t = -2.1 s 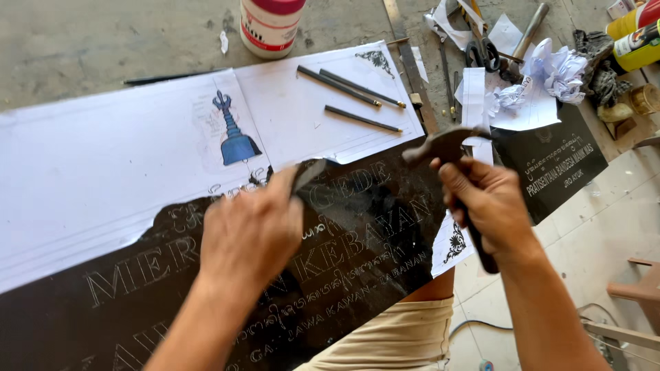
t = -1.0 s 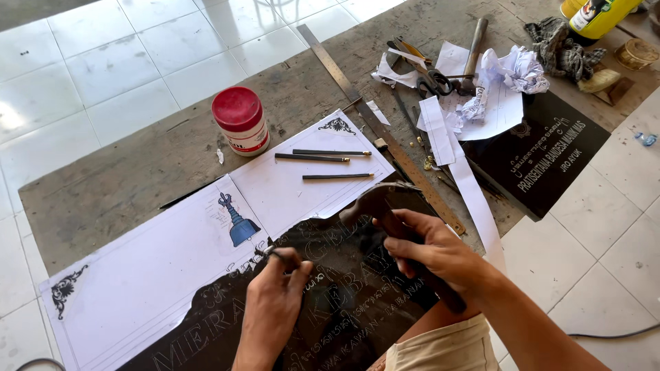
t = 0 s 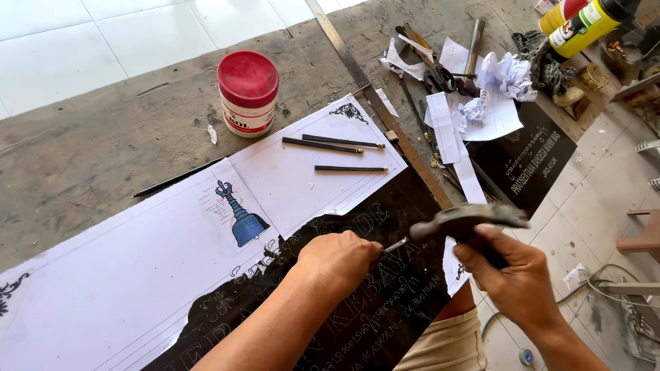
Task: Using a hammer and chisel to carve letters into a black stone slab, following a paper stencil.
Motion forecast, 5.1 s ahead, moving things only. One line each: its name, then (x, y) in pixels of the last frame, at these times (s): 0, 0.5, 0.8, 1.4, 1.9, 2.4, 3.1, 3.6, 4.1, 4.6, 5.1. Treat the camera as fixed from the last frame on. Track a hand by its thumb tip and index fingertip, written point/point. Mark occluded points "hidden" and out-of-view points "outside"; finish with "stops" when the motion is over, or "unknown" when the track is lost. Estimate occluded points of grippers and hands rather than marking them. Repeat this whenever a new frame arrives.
claw hammer with dark handle: (485, 242) (461, 217) (449, 205) (452, 201) (433, 212) (432, 200) (361, 208) (361, 214) (375, 217) (358, 222) (352, 248)
thin metal chisel: (387, 249) (377, 237) (367, 241) (332, 238) (324, 252) (333, 249) (313, 265) (308, 270) (313, 274) (308, 275) hidden
left hand: (351, 259)/(361, 272) (352, 263)/(360, 266) (348, 269)/(351, 263) (346, 257)/(335, 255) (340, 265)/(327, 266) (342, 266)/(330, 263) (333, 269)/(329, 279) (331, 269)/(325, 282) (334, 272)/(329, 281) (331, 274)/(326, 280) (318, 301)/(317, 294)
right hand: (462, 254)/(462, 235) (443, 233)/(438, 217) (432, 220)/(426, 206) (430, 220)/(428, 209) (415, 232)/(403, 206) (414, 222)/(398, 192) (351, 234)/(353, 216) (347, 240)/(347, 217) (362, 241)/(348, 214) (348, 248)/(353, 231) (336, 273)/(360, 254)

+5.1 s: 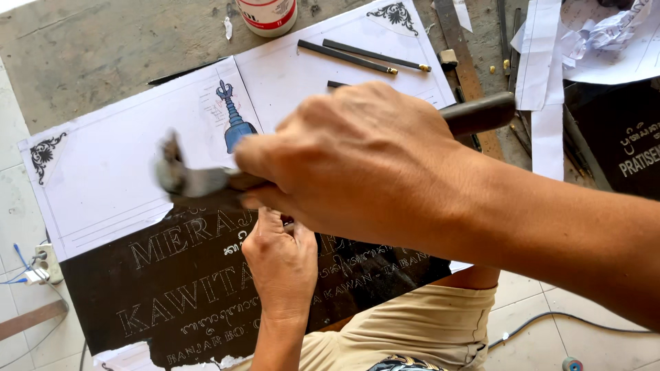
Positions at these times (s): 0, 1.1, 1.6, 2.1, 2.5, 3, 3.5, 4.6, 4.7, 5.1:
claw hammer with dark handle: (278, 167) (421, 158) (399, 135) (325, 143) (319, 105) (322, 71) (344, 57) (379, 86) (368, 66) (370, 85)
thin metal chisel: hidden hidden (178, 206) (290, 176) (283, 168) (292, 156) (303, 147) (316, 154) stops
left hand: (290, 223)/(289, 215) (150, 189)/(188, 214) (237, 202)/(212, 200) (315, 176)/(304, 182) (312, 174)/(302, 181) (319, 172)/(308, 172) (326, 174)/(313, 173) (331, 182)/(316, 183) stops
right hand: (247, 189)/(288, 177) (388, 154)/(394, 160) (373, 162)/(367, 147) (299, 171)/(317, 150) (285, 131)/(296, 112) (284, 94)/(302, 85) (312, 86)/(328, 81) (342, 103)/(363, 103) (335, 98)/(355, 99) (332, 101)/(358, 103)

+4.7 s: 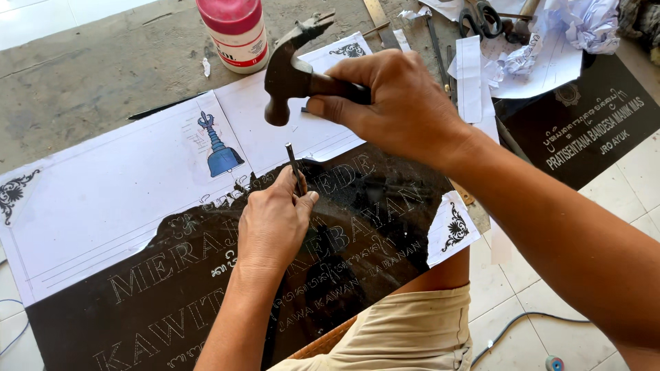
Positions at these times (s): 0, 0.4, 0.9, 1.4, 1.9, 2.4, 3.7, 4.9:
claw hammer with dark handle: (338, 89) (342, 103) (334, 103) (327, 100) (337, 96) (322, 107) (315, 119) (455, 172)
thin metal chisel: (296, 171) (296, 174) (294, 174) (293, 178) (271, 168) (290, 184) (293, 182) (352, 195)
left hand: (313, 196)/(299, 197) (312, 197)/(299, 199) (312, 198)/(300, 198) (311, 198)/(300, 202) (301, 191)/(291, 188) (311, 203)/(301, 202) (313, 205)/(303, 203) (321, 214)/(328, 210)
right hand: (313, 115)/(330, 115) (311, 118)/(333, 119) (307, 121)/(328, 120) (302, 118)/(325, 118) (309, 116)/(329, 118) (294, 125)/(313, 126) (293, 139)/(306, 132) (426, 188)/(434, 168)

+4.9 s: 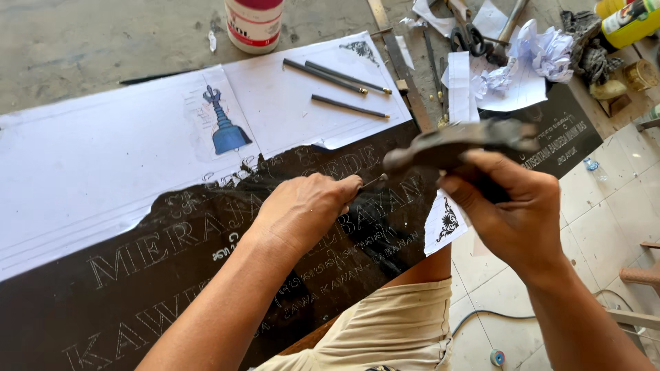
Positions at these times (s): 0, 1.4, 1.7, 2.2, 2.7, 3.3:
claw hammer with dark handle: (474, 165) (474, 158) (468, 156) (474, 156) (467, 158) (408, 172)
thin metal chisel: (363, 187) (358, 178) (359, 182) (355, 179) (316, 157) (271, 229)
left hand: (331, 203)/(338, 200) (341, 207)/(335, 195) (328, 208)/(335, 199) (341, 210)/(332, 195) (316, 187)/(319, 181) (311, 216)/(287, 210)
right hand: (446, 179)/(453, 160) (445, 172)/(457, 152) (430, 179)/(438, 153) (442, 172)/(454, 147) (433, 175)/(442, 148) (394, 199)/(383, 166)

